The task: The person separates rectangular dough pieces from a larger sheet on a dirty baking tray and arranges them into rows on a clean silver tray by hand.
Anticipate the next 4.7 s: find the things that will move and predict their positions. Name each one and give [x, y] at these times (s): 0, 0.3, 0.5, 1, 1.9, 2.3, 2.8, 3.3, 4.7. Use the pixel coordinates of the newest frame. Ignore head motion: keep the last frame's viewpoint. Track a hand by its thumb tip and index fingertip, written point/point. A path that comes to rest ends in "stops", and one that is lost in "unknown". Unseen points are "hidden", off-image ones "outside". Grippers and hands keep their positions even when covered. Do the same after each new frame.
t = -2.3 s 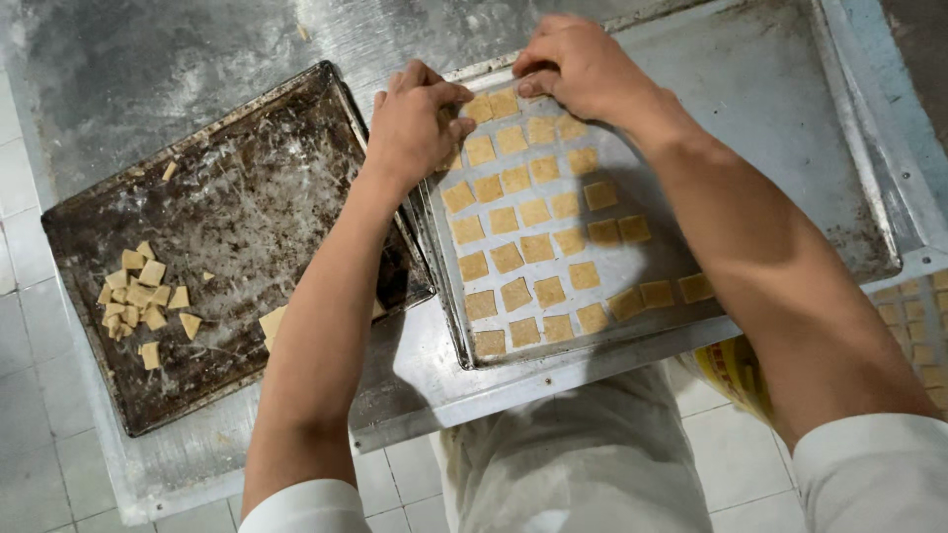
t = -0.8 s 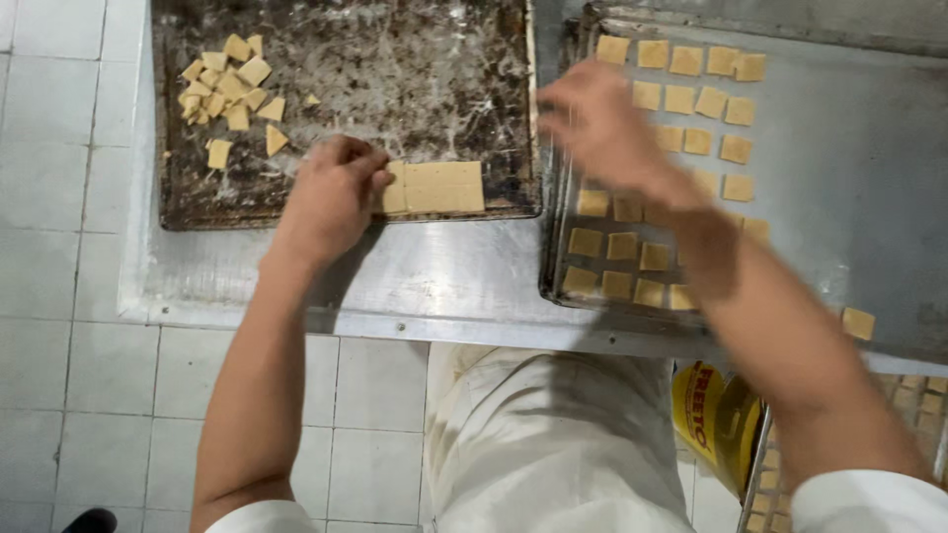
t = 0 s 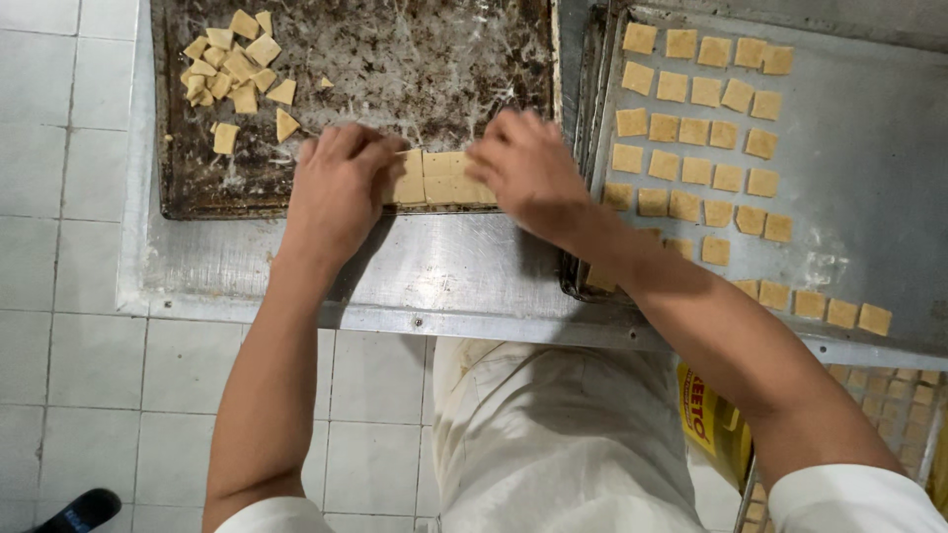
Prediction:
long dough strip: hidden hidden hidden [441, 165] [885, 206] outside [916, 242] [929, 257] hidden
short dough strip: hidden hidden hidden [407, 162] [828, 222] [797, 234] [854, 256] [861, 249] hidden
left hand: [395, 171]/[398, 155] [397, 190]/[397, 180] [395, 195]/[394, 177] [407, 197]/[416, 180] [810, 237]/[821, 224] [793, 257]/[807, 235] [863, 247]/[875, 226] [859, 255]/[865, 237] [410, 190]/[417, 158]
right hand: [470, 177]/[472, 157] [463, 194]/[467, 184] [458, 194]/[467, 179] [448, 192]/[453, 185] [902, 214]/[901, 206] [820, 262]/[829, 244] [914, 236]/[923, 216] [893, 259]/[896, 239] [472, 184]/[467, 161]

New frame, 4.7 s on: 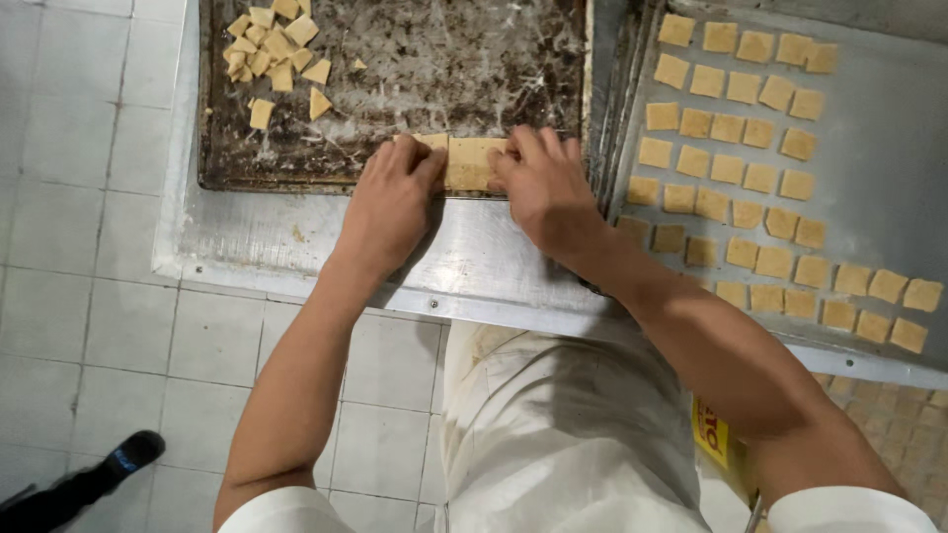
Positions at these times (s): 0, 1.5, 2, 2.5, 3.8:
long dough strip: [477, 148] [761, 134] outside outside outside
short dough strip: [430, 144] [608, 130] outside [939, 215] hidden
left hand: [434, 184]/[443, 152] [586, 134]/[587, 124] outside [944, 217]/outside outside
right hand: [496, 180]/[492, 156] [777, 131]/[780, 126] outside outside outside

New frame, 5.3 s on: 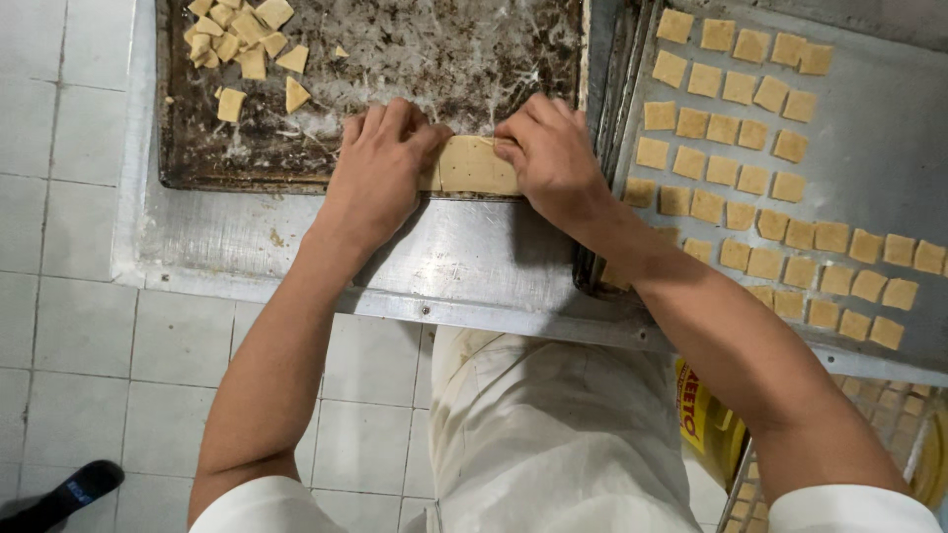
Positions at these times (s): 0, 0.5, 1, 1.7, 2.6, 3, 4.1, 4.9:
long dough strip: [470, 145] [447, 146] [449, 143] [529, 125] [932, 142] [904, 146] hidden hidden
left hand: [418, 158]/[444, 135] [416, 143]/[422, 117] [424, 152]/[424, 140] [486, 125]/[481, 117] [928, 130]/[930, 119] [919, 130]/[922, 121] outside [428, 101]/[445, 65]
right hand: [495, 150]/[500, 139] [467, 152]/[473, 137] [471, 154]/[475, 149] [584, 140]/[583, 137] outside outside outside [520, 114]/[521, 63]

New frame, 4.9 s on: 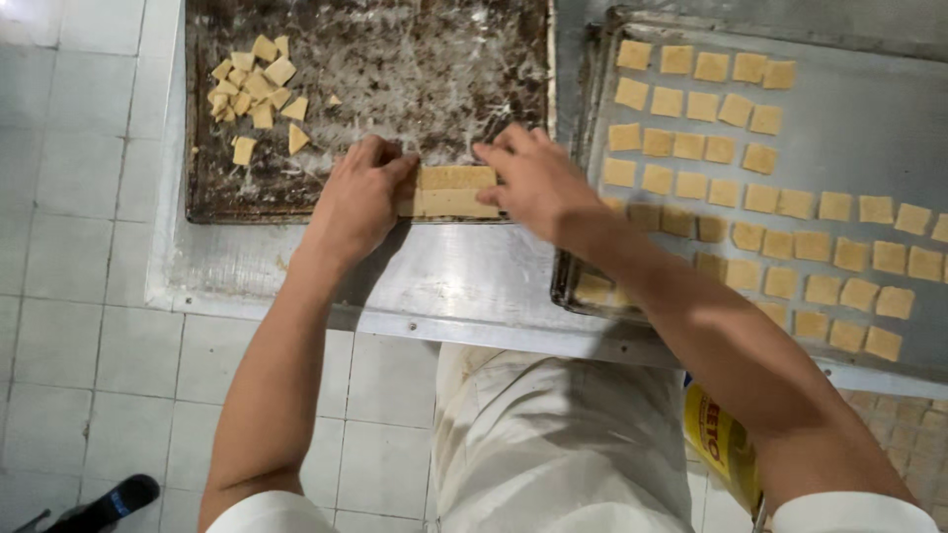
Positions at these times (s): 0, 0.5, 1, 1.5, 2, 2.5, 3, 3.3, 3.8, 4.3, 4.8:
short dough strip: [462, 176] [455, 184] [466, 156] [815, 210] outside outside outside outside outside outside hidden
short dough strip: [415, 176] [428, 186] [427, 162] [673, 197] outside outside outside hidden hidden hidden hidden
left hand: [401, 186]/[415, 156] [427, 198]/[433, 174] [416, 160]/[415, 155] [648, 201]/[656, 187] outside outside outside outside [915, 330]/[935, 285] [698, 311]/[695, 264] [722, 255]/[730, 210]
right hand: [481, 194]/[482, 151] [459, 195]/[466, 173] [484, 154]/[474, 156] [833, 214]/[827, 205] outside outside outside outside outside outside outside

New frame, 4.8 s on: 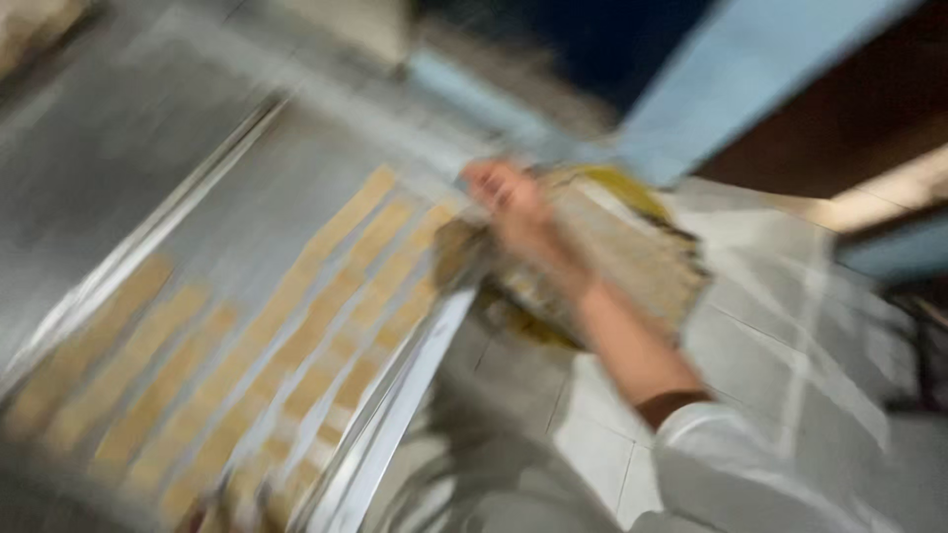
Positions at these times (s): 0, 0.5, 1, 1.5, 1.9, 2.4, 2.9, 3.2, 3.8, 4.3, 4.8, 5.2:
right hand: [472, 188]/[469, 176] [558, 236]/[541, 214] [511, 232]/[499, 215] [504, 325]/[495, 291] outside outside outside outside outside outside outside outside

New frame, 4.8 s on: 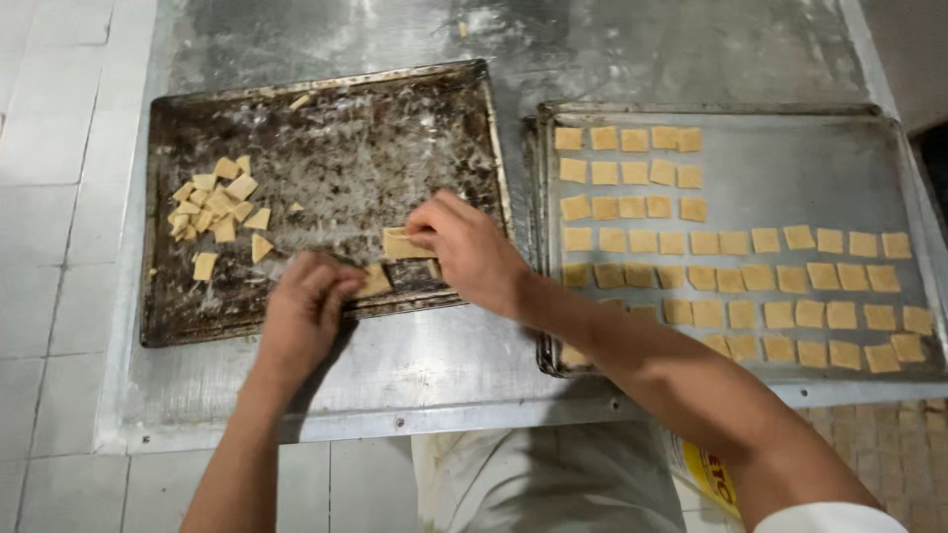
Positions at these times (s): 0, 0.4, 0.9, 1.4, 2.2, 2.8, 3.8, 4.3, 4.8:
scored dough sheet: [407, 243] [435, 237] [607, 225] [764, 182] [769, 184] [781, 192] hidden hidden hidden
short dough strip: [372, 280] [366, 228] [509, 242] [707, 192] hidden hidden hidden hidden hidden
small dough square: hidden hidden hidden [397, 261] [397, 261] [397, 261] [397, 261] [389, 281] [657, 230]
left hand: [351, 282]/[354, 278] [354, 232]/[356, 228] [533, 231]/[535, 222] [731, 191]/[733, 188] [769, 181]/[779, 164] [773, 203]/[778, 178] [308, 298]/[298, 273] [349, 299]/[356, 280] [391, 285]/[394, 271]
right hand: [413, 241]/[409, 242] [441, 226]/[438, 226] [628, 204]/[621, 193] [784, 203]/[793, 190] [793, 181]/[798, 166] [799, 189]/[804, 175] [561, 279]/[553, 259] [369, 306]/[380, 291] [680, 236]/[683, 227]

